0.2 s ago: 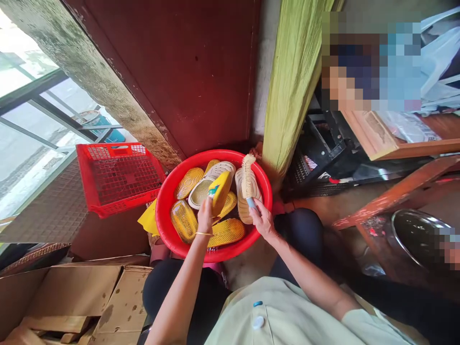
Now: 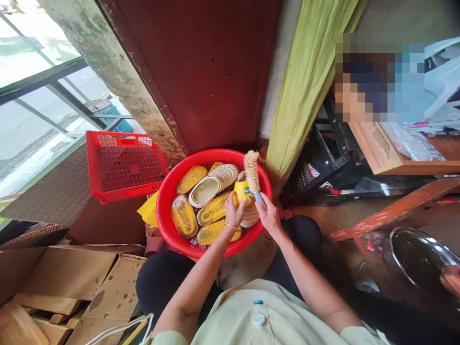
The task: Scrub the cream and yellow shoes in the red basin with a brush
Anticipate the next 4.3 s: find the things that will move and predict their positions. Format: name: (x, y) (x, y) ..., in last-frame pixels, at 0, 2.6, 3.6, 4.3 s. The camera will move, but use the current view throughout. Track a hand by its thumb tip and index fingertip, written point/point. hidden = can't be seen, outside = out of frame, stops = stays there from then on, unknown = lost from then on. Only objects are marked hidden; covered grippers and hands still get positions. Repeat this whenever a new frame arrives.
scrub brush with blue-tipped handle: (253, 176) (226, 202) (217, 199) (225, 184)
yellow sandal with blue insole: (213, 208) (215, 220) (195, 210) (198, 207)
right hand: (258, 203)/(258, 193) (238, 221)/(232, 212) (230, 225)/(225, 211) (236, 207)/(231, 195)

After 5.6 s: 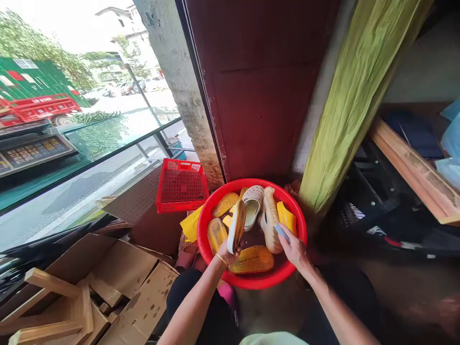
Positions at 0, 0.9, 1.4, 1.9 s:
scrub brush with blue-tipped handle: (272, 213) (268, 213) (249, 230) (236, 236)
yellow sandal with blue insole: (236, 226) (281, 213) stops
yellow sandal with blue insole: (217, 235) (218, 235) (225, 238) (233, 236)
left hand: (237, 233)/(243, 236) (224, 238)/(210, 228) (227, 237)/(224, 236) (224, 228)/(229, 227)
right hand: (281, 237)/(278, 226) (279, 238)/(274, 225) (263, 248)/(257, 238) (251, 261)/(245, 247)

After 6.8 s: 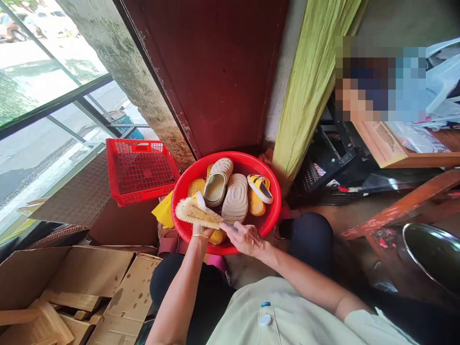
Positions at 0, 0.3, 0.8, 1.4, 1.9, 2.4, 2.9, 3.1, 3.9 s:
scrub brush with blue-tipped handle: (201, 217) (202, 201) (221, 207) (271, 182) (226, 205) (228, 196) (212, 193) (212, 197) (230, 191)
yellow sandal with blue insole: (199, 207) (202, 207) (207, 208) (252, 183) stops
yellow clog with green decoration: (217, 235) (217, 235) (217, 235) (217, 235) (213, 228) (215, 214) (213, 215) (211, 212) (226, 213)
right hand: (231, 232)/(222, 221) (225, 220)/(217, 208) (236, 228)/(229, 216) (275, 210)/(272, 198) (244, 220)/(236, 212) (242, 215)/(235, 205) (225, 209)/(220, 203) (228, 217)/(221, 208) (242, 211)/(238, 202)

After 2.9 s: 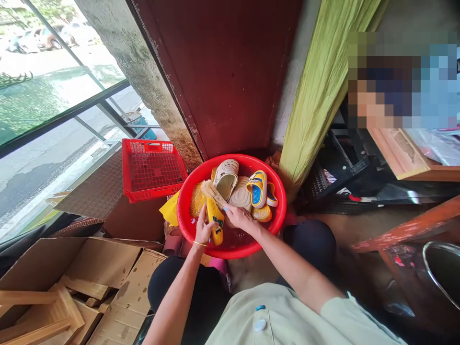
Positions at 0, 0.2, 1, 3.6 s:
scrub brush with blue-tipped handle: (216, 196) (216, 200) (235, 195) (240, 198)
yellow clog with green decoration: (215, 220) (212, 217) (227, 220) (212, 209)
left hand: (215, 222)/(208, 203) (213, 219)/(203, 198) (226, 222)/(227, 202) (206, 204)/(207, 205)
right hand: (228, 213)/(224, 206) (231, 221)/(224, 212) (245, 216)/(242, 207) (248, 220)/(245, 209)

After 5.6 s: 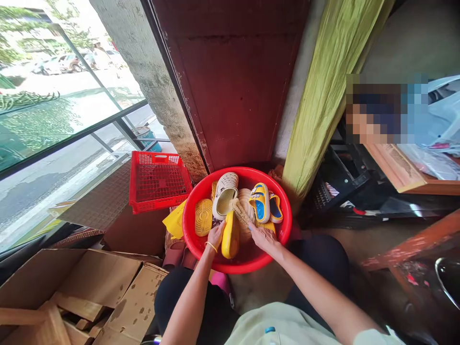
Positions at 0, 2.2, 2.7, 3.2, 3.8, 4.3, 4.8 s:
scrub brush with blue-tipped handle: (242, 213) (235, 241) (228, 240) (275, 205) (277, 203) (271, 205) (271, 206)
yellow clog with green decoration: (230, 235) (212, 218) (212, 218) (234, 211) (261, 203) (273, 203) (273, 203)
left hand: (226, 222)/(223, 228) (208, 219)/(215, 213) (206, 218)/(213, 210) unknown
right hand: (254, 234)/(248, 224) (262, 253)/(249, 244) (256, 247)/(243, 241) (280, 228)/(278, 217) (282, 227)/(280, 217) (278, 232)/(276, 219) (277, 231)/(275, 219)

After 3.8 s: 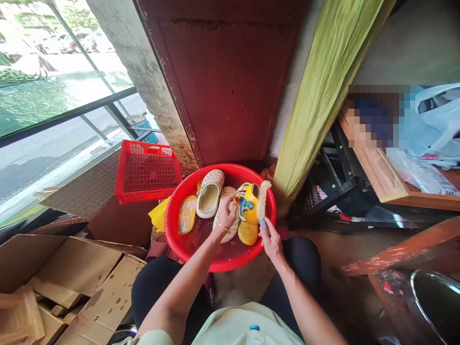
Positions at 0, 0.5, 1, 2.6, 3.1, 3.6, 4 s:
scrub brush with blue-tipped handle: (262, 203) (256, 206) (256, 206) (253, 204) (251, 208) (221, 219) (235, 199)
yellow clog with green decoration: (248, 202) (259, 203) stops
yellow clog with green decoration: (187, 214) (189, 209) hidden (215, 220) (217, 219) stops
left hand: (237, 206)/(235, 198) (199, 226)/(189, 213) unknown
right hand: (264, 229)/(264, 218) (260, 233)/(260, 220) (260, 232)/(259, 219) (257, 228)/(257, 216) (256, 231)/(255, 217) (241, 240)/(234, 226) (245, 218)/(240, 210)

